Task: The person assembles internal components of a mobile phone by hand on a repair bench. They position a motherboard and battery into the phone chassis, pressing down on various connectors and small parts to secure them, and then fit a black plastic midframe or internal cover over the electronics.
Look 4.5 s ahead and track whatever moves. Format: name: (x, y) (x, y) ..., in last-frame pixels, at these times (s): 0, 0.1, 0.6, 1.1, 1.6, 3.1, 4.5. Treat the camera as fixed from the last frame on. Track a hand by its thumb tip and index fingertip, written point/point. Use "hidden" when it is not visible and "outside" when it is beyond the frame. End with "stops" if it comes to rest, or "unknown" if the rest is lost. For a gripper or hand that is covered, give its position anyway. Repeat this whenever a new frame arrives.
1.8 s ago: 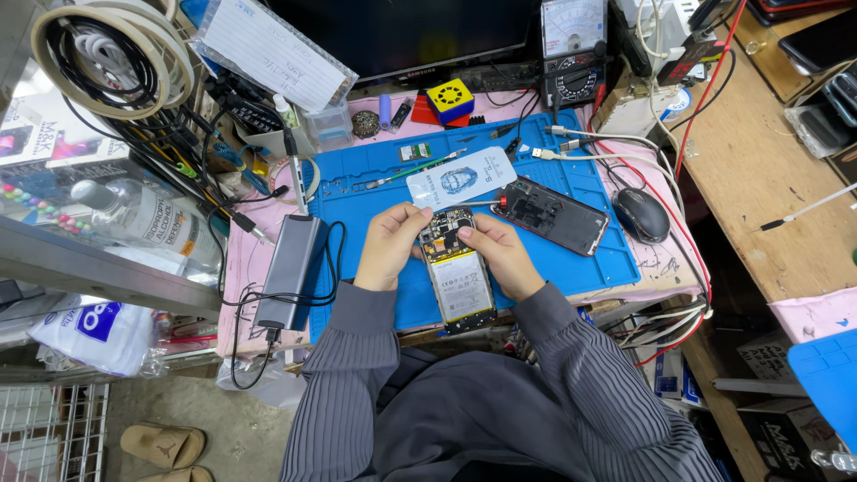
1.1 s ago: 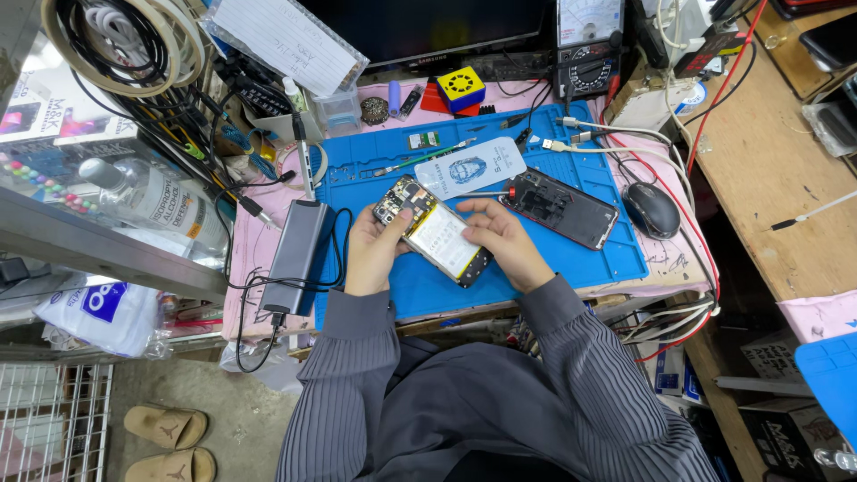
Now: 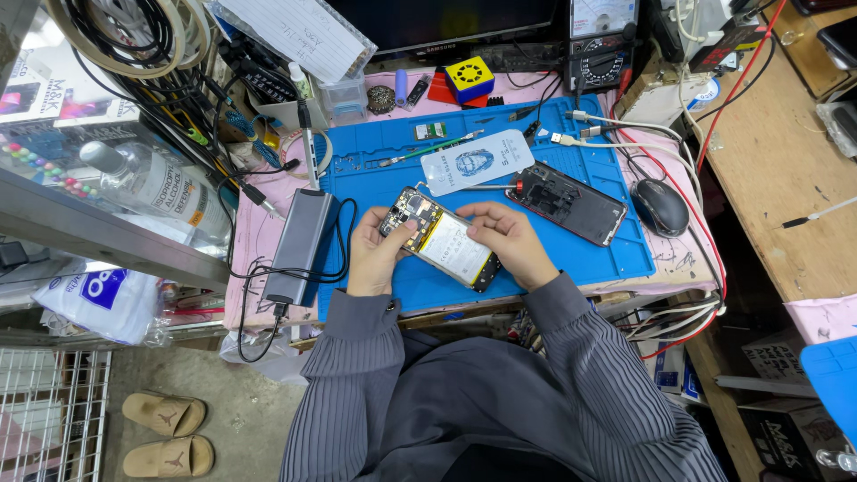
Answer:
open phone chassis with battery: (442, 238) (442, 238) (438, 233) (469, 259) (475, 256) (466, 259) (462, 259)
left hand: (410, 222)/(400, 214) (410, 222)/(401, 217) (416, 222)/(405, 220) (419, 263)/(416, 243) (421, 263)/(424, 254) (435, 278)/(429, 249) (428, 272)/(428, 255)
right hand: (468, 231)/(456, 213) (471, 229)/(461, 212) (441, 268)/(445, 210) (473, 288)/(467, 220) (452, 294)/(436, 245) (495, 205)/(496, 188) (433, 202)/(422, 200)

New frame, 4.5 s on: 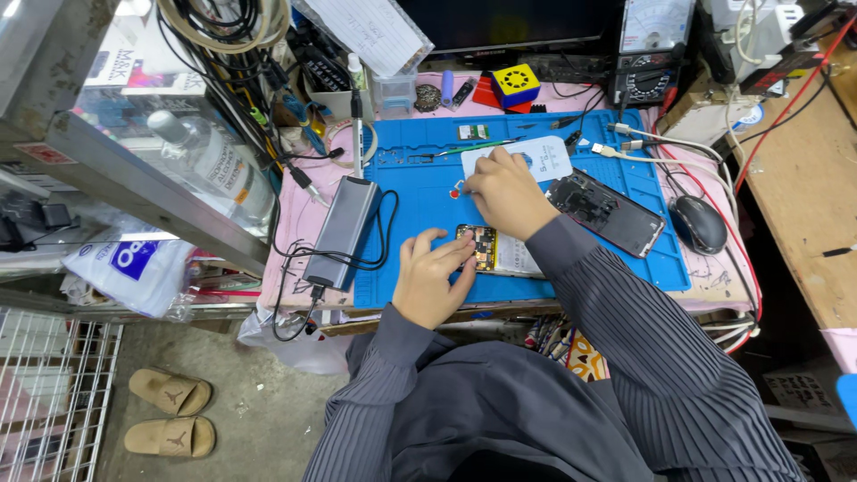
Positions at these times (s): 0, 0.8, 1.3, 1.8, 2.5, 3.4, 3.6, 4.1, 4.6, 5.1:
small red fingerprint sensor with flex cable: (455, 193) (456, 180) (481, 219) (474, 224) (482, 246) stops
right hand: (476, 197)/(466, 194) (469, 186)/(471, 182) (498, 220)/(496, 223) (489, 223)/(490, 222) (488, 221)/(482, 217) (494, 237)/(493, 232) (491, 236)/(495, 232) (492, 231)/(493, 227) stops

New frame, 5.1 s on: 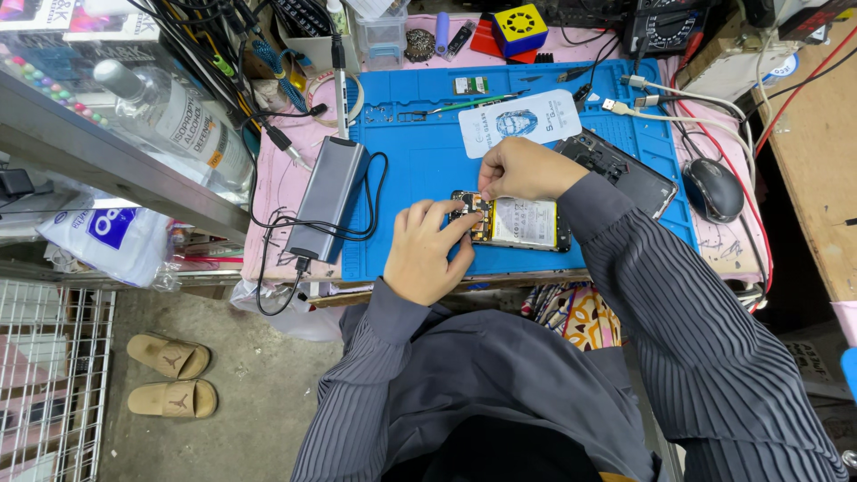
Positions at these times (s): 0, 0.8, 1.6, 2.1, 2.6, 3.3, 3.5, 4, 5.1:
black plastic motherboard cover: (600, 161) (600, 161) (608, 151) (545, 182) (457, 209) (457, 237) (463, 221) (468, 215) (468, 216)
left hand: (466, 239)/(476, 215) (464, 238)/(469, 205) (467, 233)/(460, 202) (466, 235)/(460, 206) (448, 227)/(428, 187) (440, 220)/(423, 193) (436, 217)/(421, 188) (444, 223)/(434, 192) (443, 231)/(451, 202)
right hand: (486, 199)/(487, 193) (624, 136)/(628, 122) (628, 148)/(623, 135) (565, 178)/(556, 169) (473, 234)/(463, 216) (473, 268)/(452, 219) (472, 258)/(460, 205) (471, 246)/(466, 204) (476, 237)/(460, 211)

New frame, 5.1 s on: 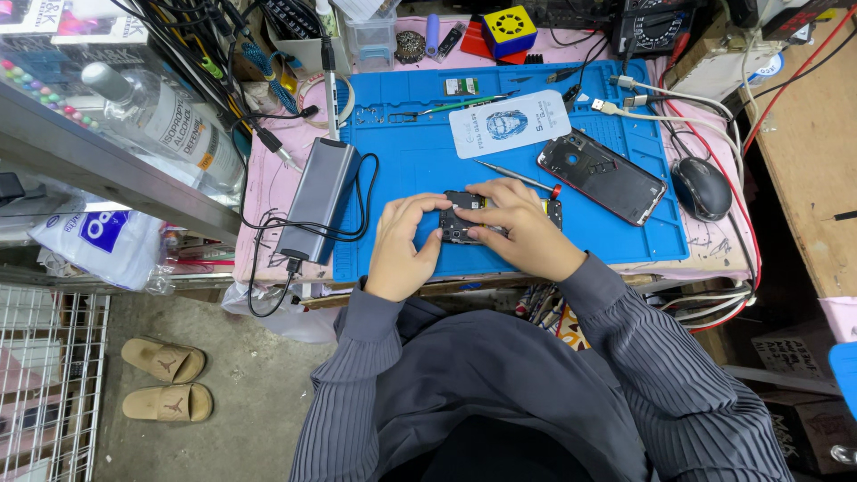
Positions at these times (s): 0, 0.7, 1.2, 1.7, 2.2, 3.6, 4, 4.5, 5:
black plastic motherboard cover: (462, 218) (459, 220) (462, 220) (465, 220) (464, 219) (471, 207) (488, 195) (522, 204) (519, 209)
left hand: (438, 234)/(446, 205) (441, 235)/(447, 206) (450, 243)/(449, 206) (443, 239)/(447, 203) (441, 237)/(444, 206) (460, 241)/(449, 203) (461, 237)/(443, 197) (462, 239)/(454, 204) (465, 240)/(452, 173)
right hand: (471, 239)/(455, 214) (473, 243)/(460, 237) (475, 242)/(462, 203) (476, 242)/(459, 200) (478, 241)/(459, 196) (483, 216)/(476, 178) (500, 201)/(496, 166) (535, 200)/(530, 170) (531, 205)/(525, 177)

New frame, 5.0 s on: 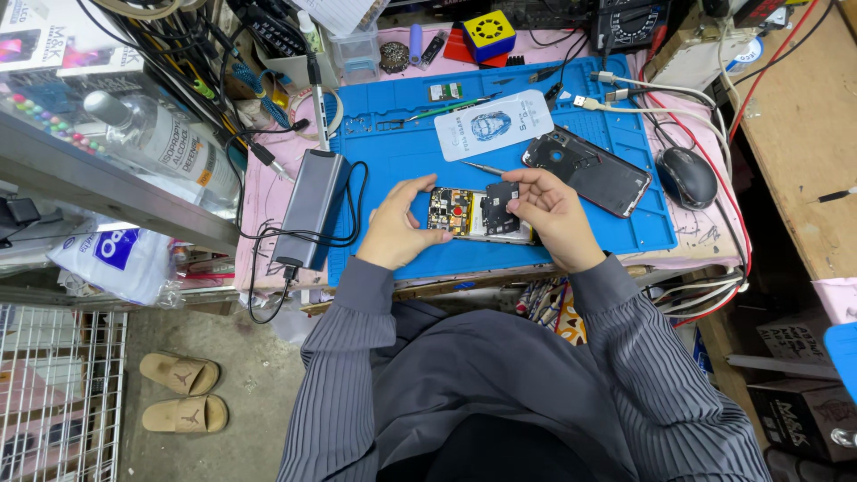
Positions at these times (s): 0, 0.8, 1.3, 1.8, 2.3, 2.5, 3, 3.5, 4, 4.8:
black plastic motherboard cover: (501, 209) (513, 177) hidden hidden hidden hidden hidden hidden hidden (509, 171)
left hand: (450, 242)/(434, 177) (450, 243)/(438, 188) (449, 243)/(439, 186) (450, 246)/(438, 189) (449, 243)/(439, 186) (449, 243)/(442, 187) (449, 244)/(442, 184) (440, 236)/(436, 179) (431, 220)/(428, 180) (442, 244)/(439, 205)
right hand: (512, 204)/(505, 178) (519, 178)/(518, 143) (468, 194)/(466, 190) (467, 196)/(461, 189) (469, 193)/(458, 188) (470, 193)/(456, 187) (455, 213)/(451, 186) (450, 220)/(447, 187) (452, 237)/(446, 191) (469, 233)/(447, 204)

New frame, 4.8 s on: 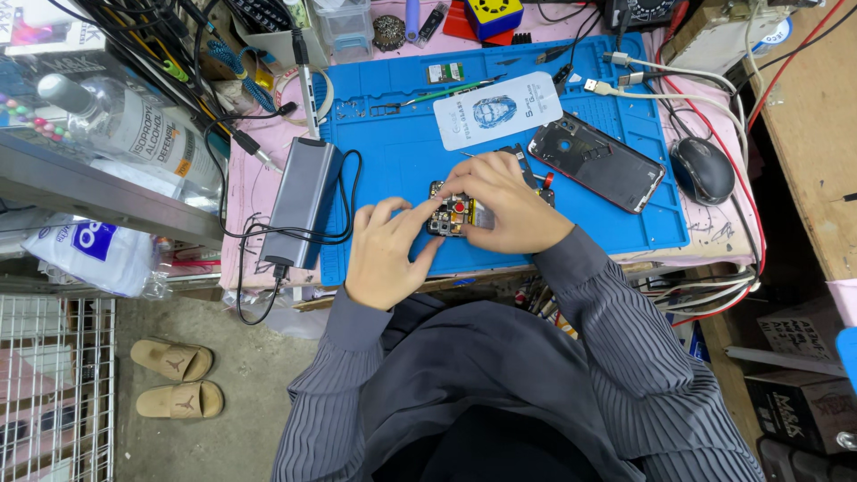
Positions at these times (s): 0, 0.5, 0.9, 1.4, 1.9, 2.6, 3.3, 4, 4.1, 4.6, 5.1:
black plastic motherboard cover: (521, 163) (521, 163) hidden hidden hidden (508, 171) (474, 192) (441, 214) stops
left hand: (440, 240)/(437, 200) (434, 243)/(431, 196) (433, 242)/(426, 194) (433, 244)/(422, 195) (434, 247)/(437, 204) (439, 246)/(445, 198) (425, 247)/(420, 193) (419, 240)/(420, 213) (419, 239)/(421, 216) (427, 233)/(426, 223) (423, 226)/(422, 220)
right hand: (469, 228)/(446, 198) (483, 241)/(464, 232) (477, 200)/(449, 187) (461, 194)/(443, 189) (479, 193)/(451, 189) (526, 195)/(512, 159) (484, 225)/(477, 184) (444, 248)/(441, 200) (444, 246)/(440, 198) (452, 232)/(445, 198) (451, 228)/(439, 192)

